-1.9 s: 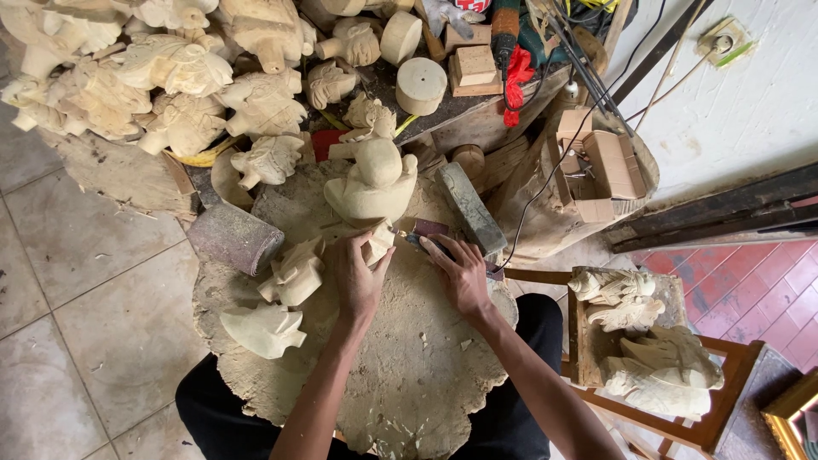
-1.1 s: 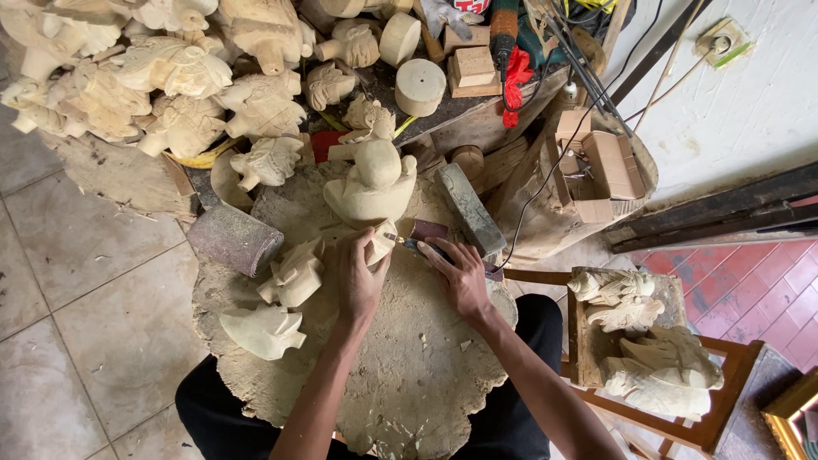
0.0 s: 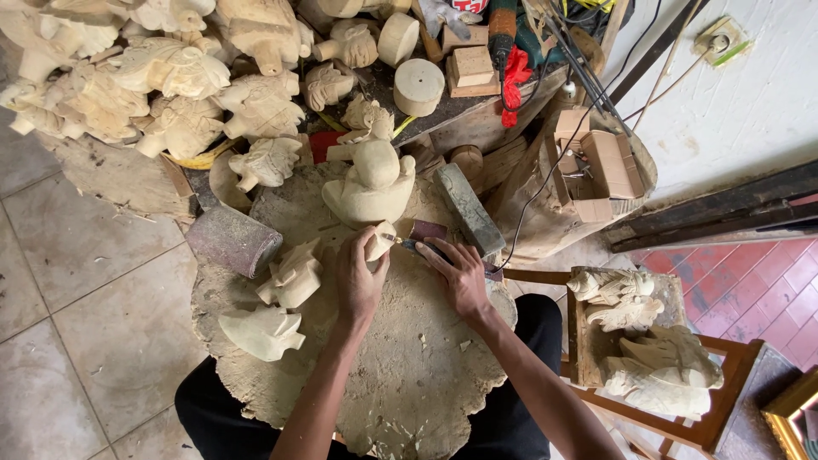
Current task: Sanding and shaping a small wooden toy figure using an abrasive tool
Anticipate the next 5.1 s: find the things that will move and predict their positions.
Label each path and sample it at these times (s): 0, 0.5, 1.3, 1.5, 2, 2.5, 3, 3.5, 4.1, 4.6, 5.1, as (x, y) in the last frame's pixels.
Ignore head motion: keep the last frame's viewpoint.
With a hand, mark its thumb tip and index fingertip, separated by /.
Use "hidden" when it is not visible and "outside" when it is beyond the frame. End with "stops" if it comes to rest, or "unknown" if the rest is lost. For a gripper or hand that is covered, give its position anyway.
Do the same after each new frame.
corded rotary sanding tool: (431, 252) (432, 251) (438, 228) (439, 227) (440, 227) (439, 229) stops
right hand: (429, 264)/(419, 247) (429, 261)/(420, 244) (438, 233)/(427, 224) (436, 232)/(427, 223) (431, 234)/(425, 225) (434, 234)/(423, 224) (434, 238)/(422, 230) stops

